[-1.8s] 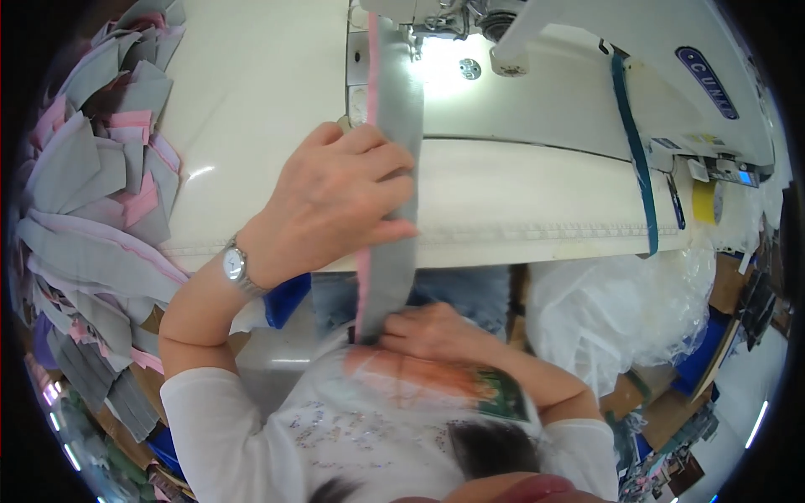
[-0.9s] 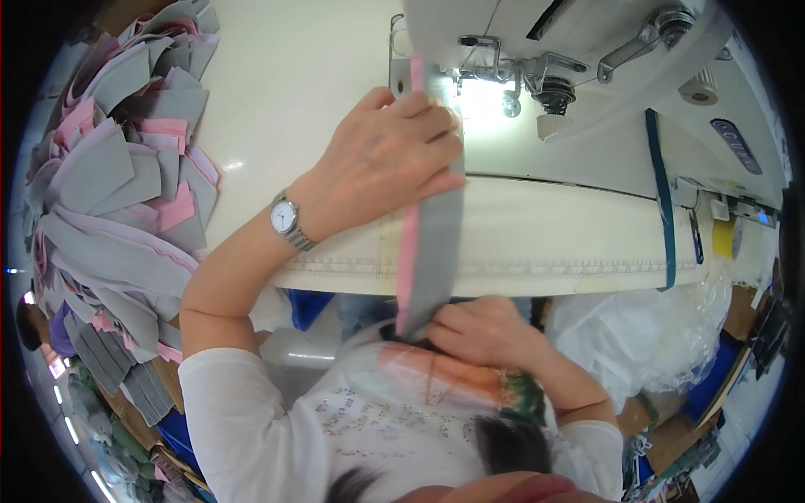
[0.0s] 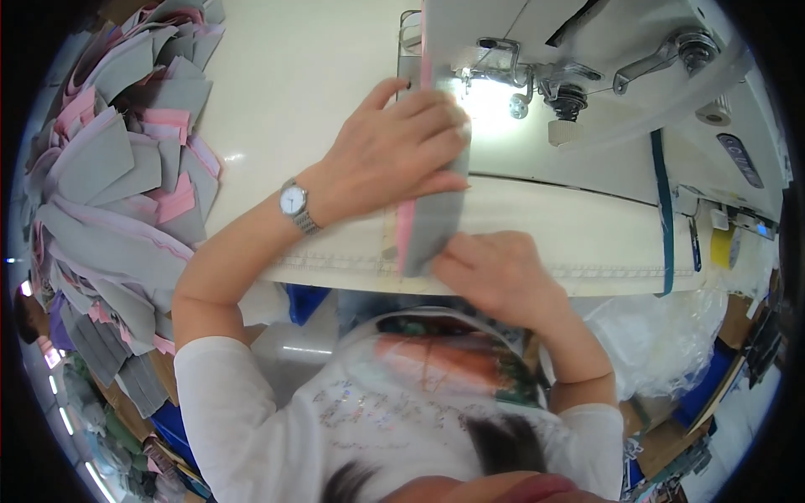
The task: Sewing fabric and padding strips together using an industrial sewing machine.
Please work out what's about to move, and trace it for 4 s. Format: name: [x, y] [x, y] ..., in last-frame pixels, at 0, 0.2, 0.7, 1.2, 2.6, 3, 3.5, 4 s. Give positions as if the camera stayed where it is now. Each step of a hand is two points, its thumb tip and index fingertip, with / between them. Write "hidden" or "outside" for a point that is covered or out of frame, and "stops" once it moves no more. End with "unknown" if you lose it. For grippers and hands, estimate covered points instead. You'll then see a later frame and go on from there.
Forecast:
grey and pink padded strap: [444, 119] [443, 122] [443, 111] [442, 75] [419, 9] outside outside [316, 60]
left hand: [452, 189]/[454, 143] [437, 226]/[442, 187] [427, 224]/[437, 185] [438, 190]/[450, 152] [437, 104]/[447, 98] [432, 89]/[444, 81] [391, 3]/outside [416, 123]/[452, 119]
right hand: [456, 277]/[461, 275] [457, 278]/[459, 274] [454, 280]/[454, 276] [466, 234]/[472, 234] [482, 122]/[484, 112] [489, 113]/[489, 104] [510, 132]/[521, 128] [503, 118]/[502, 107]

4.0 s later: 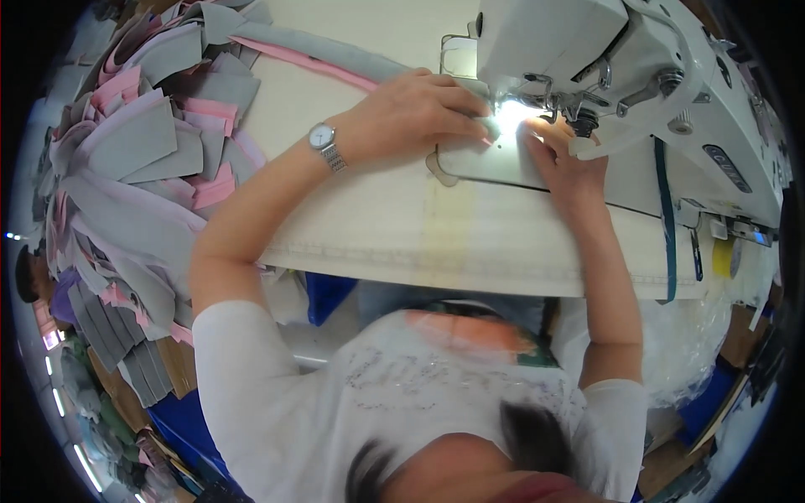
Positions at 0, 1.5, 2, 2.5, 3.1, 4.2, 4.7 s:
grey and pink padded strap: [367, 70] [342, 109] [333, 101] [312, 135] [331, 191] [381, 188] [425, 91]
left hand: [452, 136]/[484, 135] [467, 148]/[478, 142] [460, 112]/[467, 104] [414, 105]/[423, 98] [493, 204]/[480, 192] [418, 183]/[424, 166] [460, 160]/[484, 152]
right hand: [526, 137]/[526, 127] [514, 163]/[495, 149] [526, 147]/[516, 137] [537, 135]/[533, 123] [491, 198]/[488, 195] [515, 201]/[508, 184] [520, 213]/[509, 195]

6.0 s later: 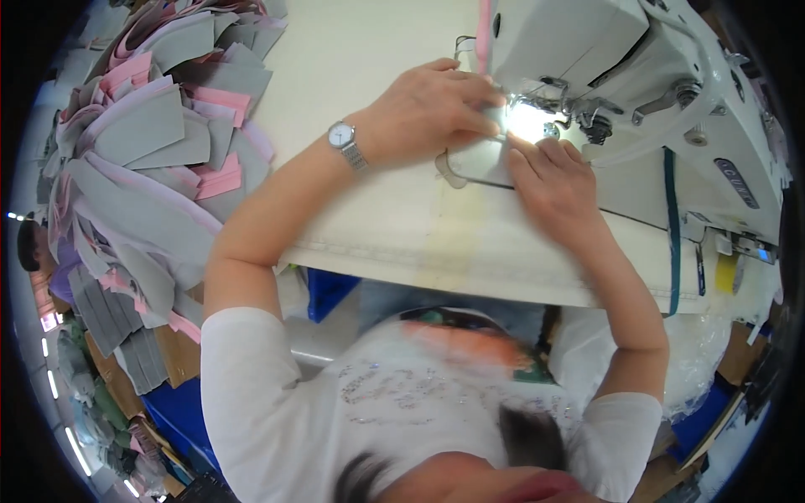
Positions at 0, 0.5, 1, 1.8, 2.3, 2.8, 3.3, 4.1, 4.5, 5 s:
grey and pink padded strap: [487, 35] outside [408, 61] [415, 167] [442, 172] [462, 164] [337, 88] hidden hidden hidden
translucent white plastic bag: [660, 365] [660, 365] [660, 365] [660, 365] [660, 365] [660, 365] [660, 365] [660, 365] [607, 369] [612, 385]
left hand: [478, 137]/[490, 131] [493, 45]/[502, 47] [432, 131]/[451, 112] [456, 177]/[458, 152] [377, 149]/[389, 121] [342, 181]/[352, 169] [291, 67]/[305, 54] [456, 311]/[484, 310] [584, 344]/[595, 336] [665, 327]/[667, 332]
right hand: [522, 174]/[519, 158] [533, 162]/[525, 152] [541, 186]/[532, 169] [590, 193]/[564, 189] [608, 215]/[607, 196] [639, 205]/[639, 190] [522, 342]/[517, 307] [601, 384]/[605, 377] [567, 364]/[573, 360] [587, 366]/[598, 357]

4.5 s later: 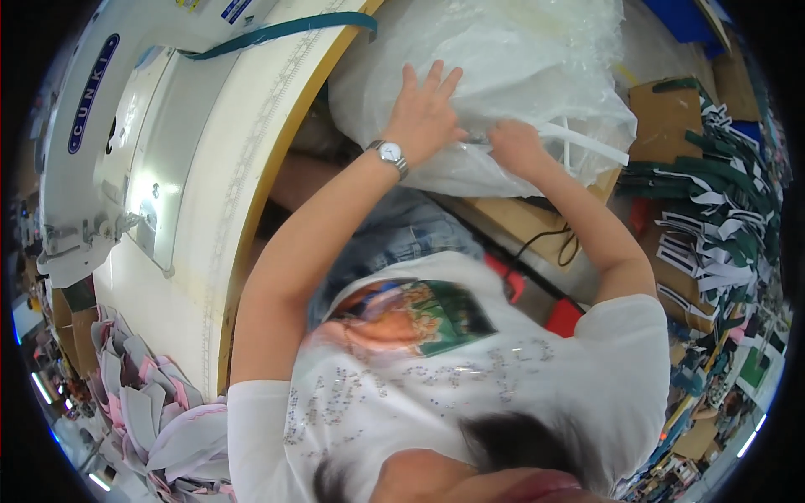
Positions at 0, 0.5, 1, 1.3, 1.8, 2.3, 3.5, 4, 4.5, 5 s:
bundle of white foam strips: hidden hidden hidden [559, 94] [579, 75] [639, 71] [249, 27] [309, 185] [284, 142] [243, 121]
left hand: [449, 131]/[444, 114] [417, 18]/[433, 14] [417, 3]/outside outside [397, 45]/[439, 15] [402, 121]/[426, 94] outside [271, 171]/[292, 148] [209, 115]/[228, 105] [183, 75]/[157, 92]
right hand: [495, 151]/[494, 143] [486, 132]/[479, 114] [454, 121]/[441, 112] [496, 111]/[488, 100] [589, 102]/[580, 70] [645, 75]/[625, 47] [497, 64]/[476, 59] [459, 270]/[446, 256] [373, 190]/[376, 177] [298, 136]/[269, 130]

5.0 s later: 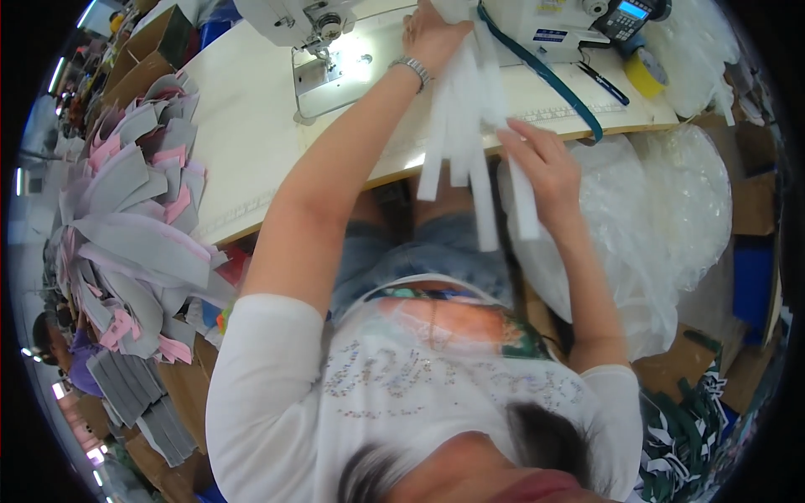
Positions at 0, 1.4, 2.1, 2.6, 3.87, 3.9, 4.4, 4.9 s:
bundle of white foam strips: [459, 94] [481, 50] stops
grey fabric piece with lilac and pink trim: [145, 245] [145, 245] [145, 245] [145, 245] [145, 245] [145, 245] [183, 165] [328, 166]
single white foam strip: hidden [600, 320] [535, 158] [485, 94] hidden hidden hidden hidden
left hand: [466, 20]/[432, 4] [490, 43]/[484, 17] [539, 178]/[553, 138] [427, 43]/[399, 25] [130, 193]/[127, 202] [106, 209]/[104, 222] [160, 147]/[163, 136] [258, 175]/[270, 155]
right hand: [512, 155]/[507, 133] [615, 317]/[615, 309] [550, 244]/[543, 204] [477, 73]/[471, 50] [463, 72]/[458, 63] [444, 83]/[436, 74] [184, 144]/[201, 130] [372, 145]/[377, 135]

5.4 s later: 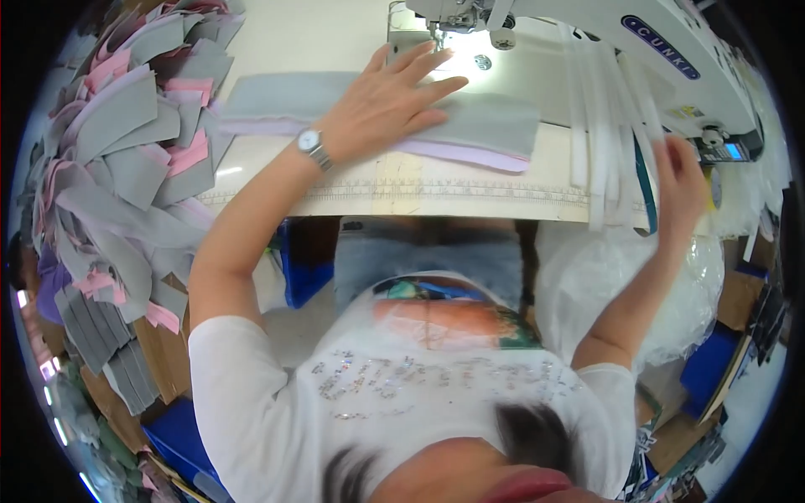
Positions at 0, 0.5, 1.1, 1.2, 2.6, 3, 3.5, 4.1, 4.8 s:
grey fabric piece with lilac and pink trim: [377, 116] [388, 112] [388, 112] [388, 112] [368, 102] [360, 96] [335, 94] [331, 105] [328, 101]
single white foam strip: [646, 107] [483, 215] [356, 105] [344, 94] [352, 89] [342, 89] [317, 83] stops
left hand: [436, 112]/[457, 84] [430, 210]/[481, 194] [432, 117]/[444, 101] [365, 109]/[379, 93] [433, 112]/[444, 107] [427, 122]/[436, 115] [438, 94]/[447, 79] [438, 114]/[447, 105] [430, 120]/[446, 111]
right hand: [661, 145]/[666, 139] [594, 240]/[587, 222] [489, 131]/[489, 123] [488, 132]/[489, 122] [503, 100]/[504, 93] [502, 131]/[499, 122] [499, 112]/[482, 96] [491, 116]/[478, 107] [493, 106]/[479, 97]

